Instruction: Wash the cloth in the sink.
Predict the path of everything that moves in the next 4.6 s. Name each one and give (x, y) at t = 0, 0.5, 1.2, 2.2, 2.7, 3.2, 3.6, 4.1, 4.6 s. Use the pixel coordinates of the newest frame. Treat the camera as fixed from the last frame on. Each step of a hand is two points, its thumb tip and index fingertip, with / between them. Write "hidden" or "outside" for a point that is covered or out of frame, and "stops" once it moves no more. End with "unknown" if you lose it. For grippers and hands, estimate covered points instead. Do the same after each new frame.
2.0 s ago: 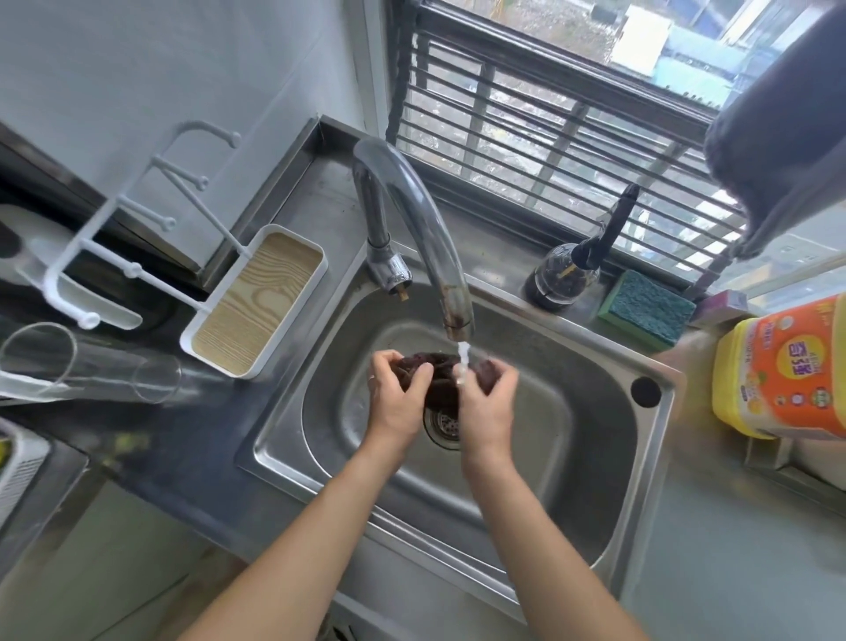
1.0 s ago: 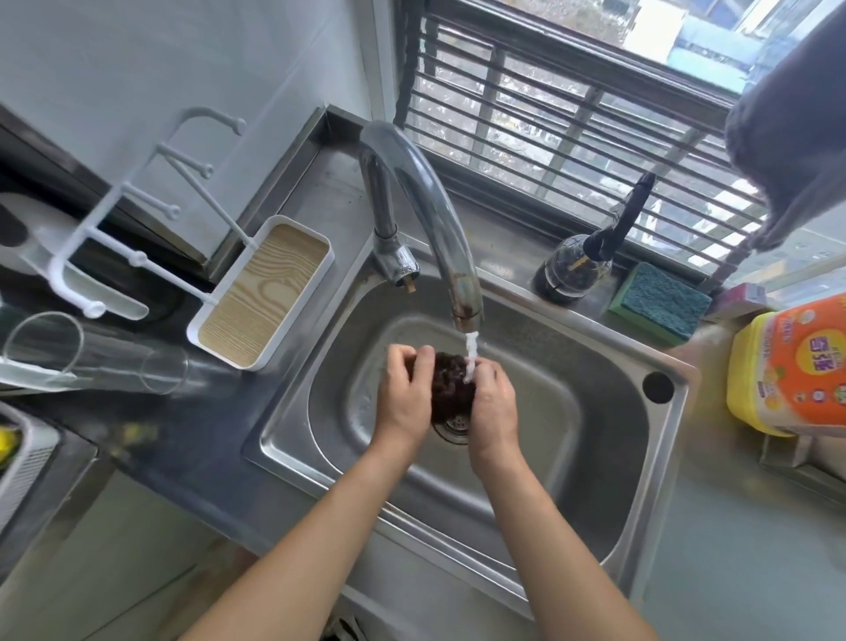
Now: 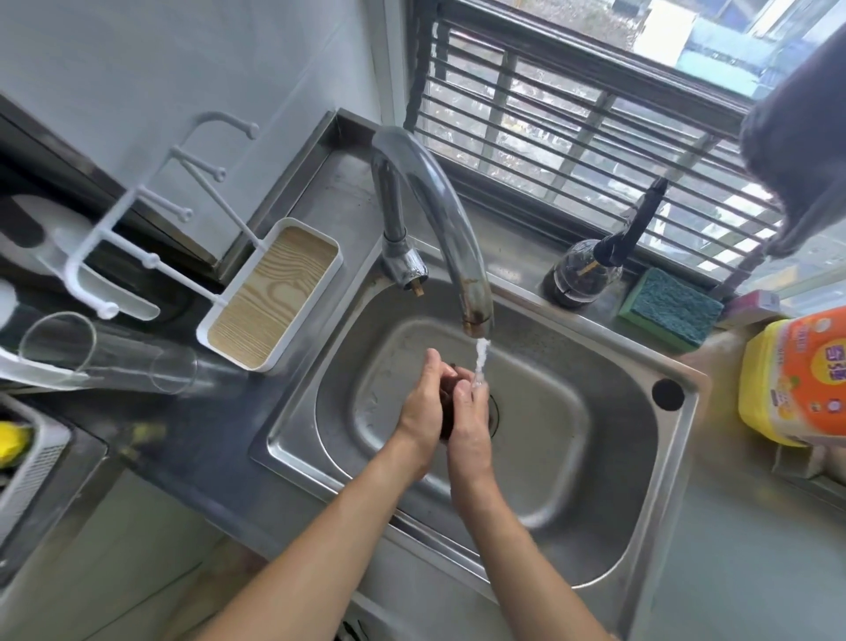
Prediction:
dark brown cloth: (448, 403) (453, 443) (467, 403) (456, 421) (474, 385) (463, 419) (465, 400) (470, 399) (455, 406)
left hand: (434, 350)/(464, 383) (450, 359)/(465, 397) (461, 366)/(474, 381) (450, 367)/(482, 385) (425, 355)/(433, 371) (467, 374)/(476, 407) (444, 395)/(450, 393) (457, 380)/(471, 379) (421, 287)/(435, 301)
right hand: (455, 378)/(445, 371) (478, 356)/(464, 399) (475, 386)/(467, 376) (455, 366)/(450, 381) (513, 372)/(493, 358) (474, 367)/(466, 389) (482, 382)/(467, 370) (463, 378)/(474, 376) (464, 377)/(461, 372)

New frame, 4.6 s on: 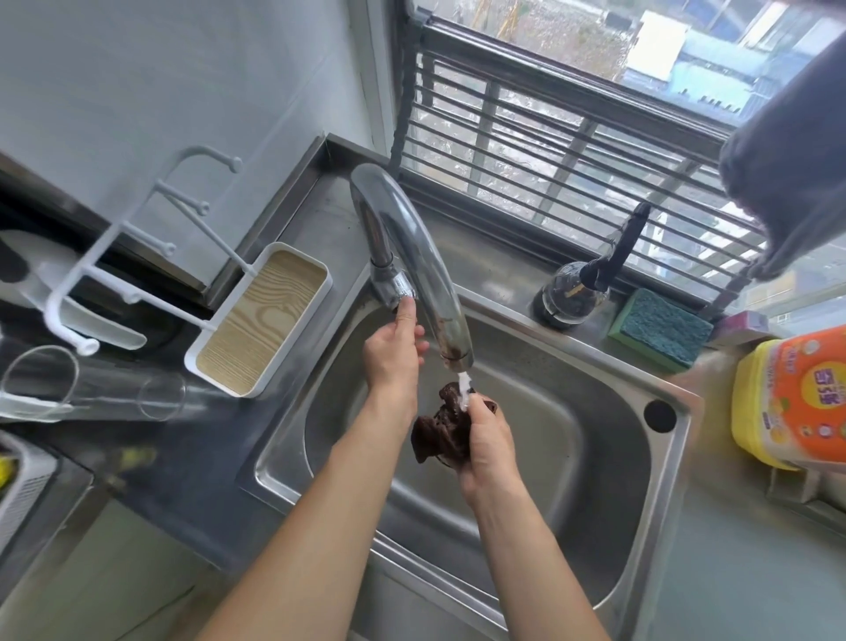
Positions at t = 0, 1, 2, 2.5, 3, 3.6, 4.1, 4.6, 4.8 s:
dark brown cloth: (446, 430) (446, 429) (447, 410) (449, 421) (452, 408) (444, 423) (443, 453) (438, 424) (438, 427)
left hand: (409, 311)/(423, 325) (442, 383)/(457, 394) (480, 466)/(480, 423) (458, 431)/(442, 429) (468, 450)/(460, 385) (435, 453)/(426, 441) (425, 419)/(431, 413) (425, 436)/(415, 437) (444, 443)/(428, 457)
right hand: (454, 400)/(451, 394) (469, 374)/(465, 404) (453, 349)/(451, 378) (505, 424)/(476, 379) (459, 417)/(452, 394) (466, 442)/(460, 424) (411, 445)/(393, 454) (448, 424)/(448, 415) (454, 418)/(453, 406)

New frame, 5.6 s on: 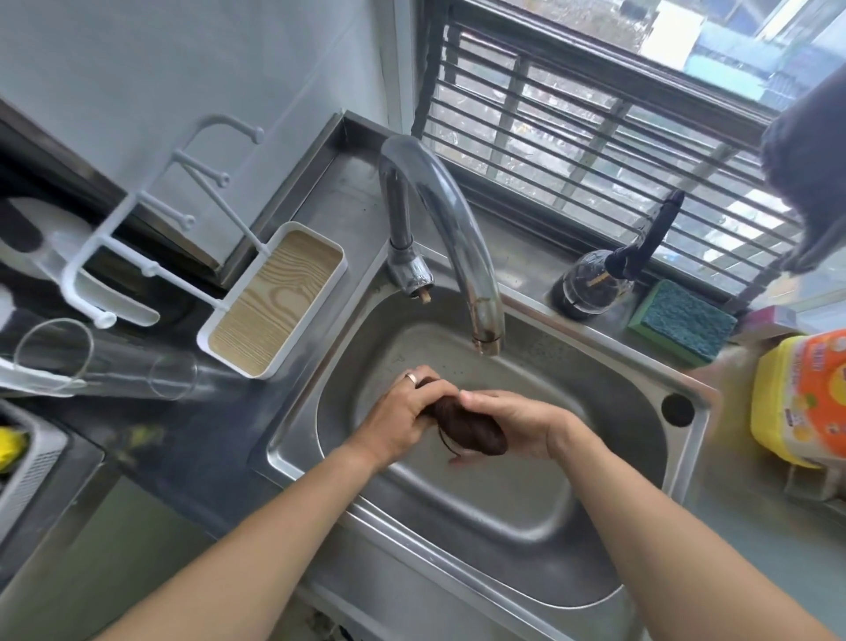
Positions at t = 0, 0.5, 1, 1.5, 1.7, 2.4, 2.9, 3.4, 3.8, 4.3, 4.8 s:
dark brown cloth: (463, 422) (442, 428) (456, 429) (448, 413) (461, 428) (461, 412) (460, 425) (456, 419) (455, 439) (451, 427) (456, 428)
left hand: (438, 414)/(459, 395) (418, 420)/(423, 412) (465, 459)/(457, 459) (414, 436)/(426, 395) (412, 426)/(435, 393) (454, 422)/(444, 412) (465, 446)/(453, 440) (426, 419)/(434, 390) (419, 425)/(433, 417) (448, 445)/(433, 452) (456, 461)/(442, 449)
right hand: (453, 405)/(437, 416) (437, 444)/(454, 445) (461, 423)/(470, 421) (433, 441)/(454, 416) (448, 418)/(459, 422) (472, 402)/(475, 398) (474, 415)/(479, 407) (448, 414)/(448, 399) (441, 466)/(455, 474) (460, 418)/(465, 396) (474, 442)/(472, 405)

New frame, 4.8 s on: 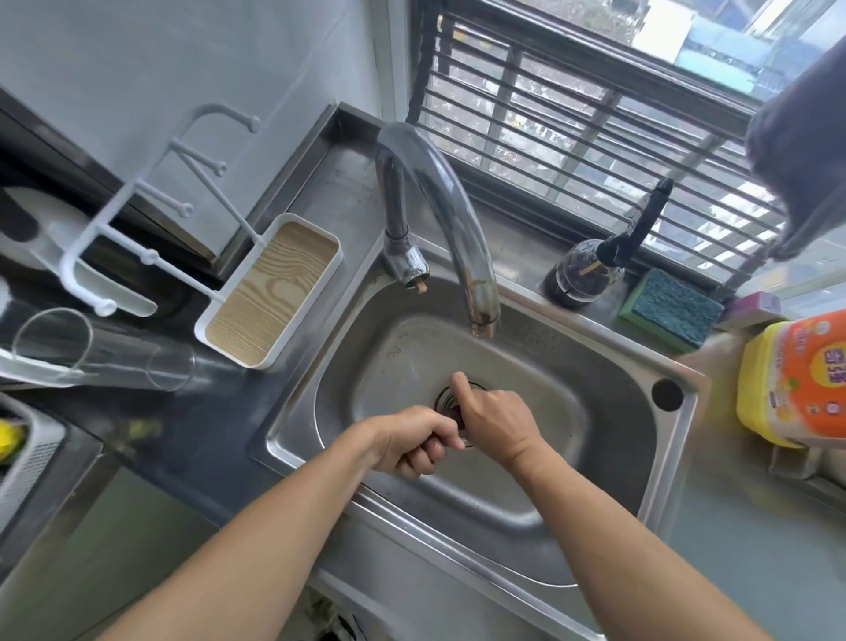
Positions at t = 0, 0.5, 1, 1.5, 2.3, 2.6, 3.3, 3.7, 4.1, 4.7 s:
dark brown cloth: (452, 415) (446, 408) (448, 393) (466, 388) (457, 376) (445, 386) (446, 401) (470, 445) (526, 519) (570, 519)
left hand: (453, 447)/(439, 435) (418, 416)/(426, 398) (444, 390)/(448, 375) (421, 380)/(420, 364) (413, 350)/(410, 354) (382, 336)/(366, 338) (367, 381)/(375, 343) (367, 402)/(354, 400) (544, 472)/(538, 491) (561, 445)/(578, 478)
right hand: (470, 429)/(468, 393) (449, 429)/(453, 401) (455, 383)/(463, 368) (501, 368)/(494, 380) (510, 357)/(512, 362) (498, 380)/(507, 377) (520, 427)/(525, 398) (586, 452)/(587, 453) (517, 551)/(496, 496) (632, 500)/(627, 500)

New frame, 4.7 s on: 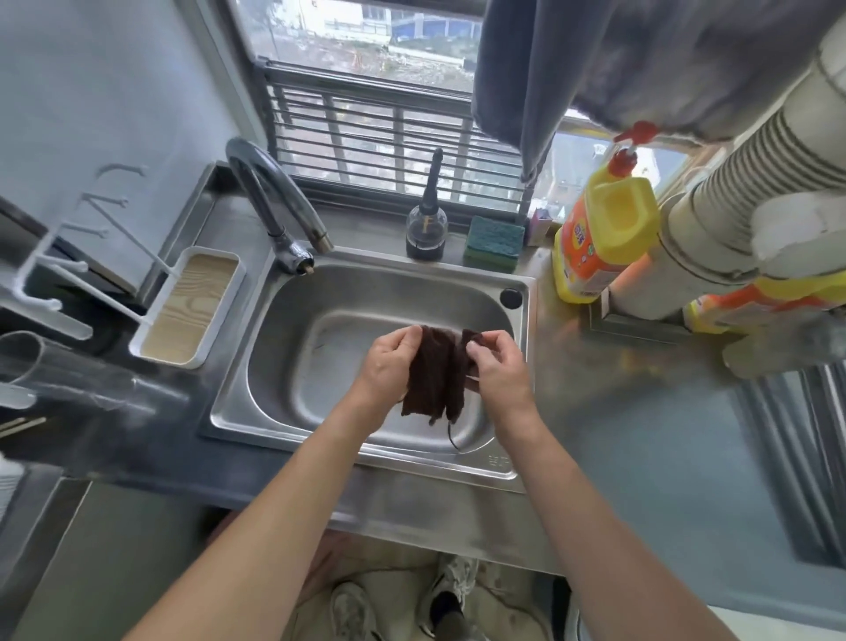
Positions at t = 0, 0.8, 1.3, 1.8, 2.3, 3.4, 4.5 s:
dark brown cloth: (438, 374) (460, 356) (467, 354) (474, 354) (501, 343) (595, 327) (595, 344)
left hand: (418, 329)/(436, 346) (449, 329)/(454, 328) (459, 327)/(470, 321) (445, 317)/(456, 308) (465, 302)/(463, 318) (560, 343)/(574, 313) (579, 356)/(574, 339)
right hand: (468, 343)/(466, 345) (492, 359)/(494, 344) (481, 366)/(491, 355) (492, 366)/(485, 341) (536, 315)/(548, 312) (617, 363)/(622, 337) (617, 341)/(636, 341)

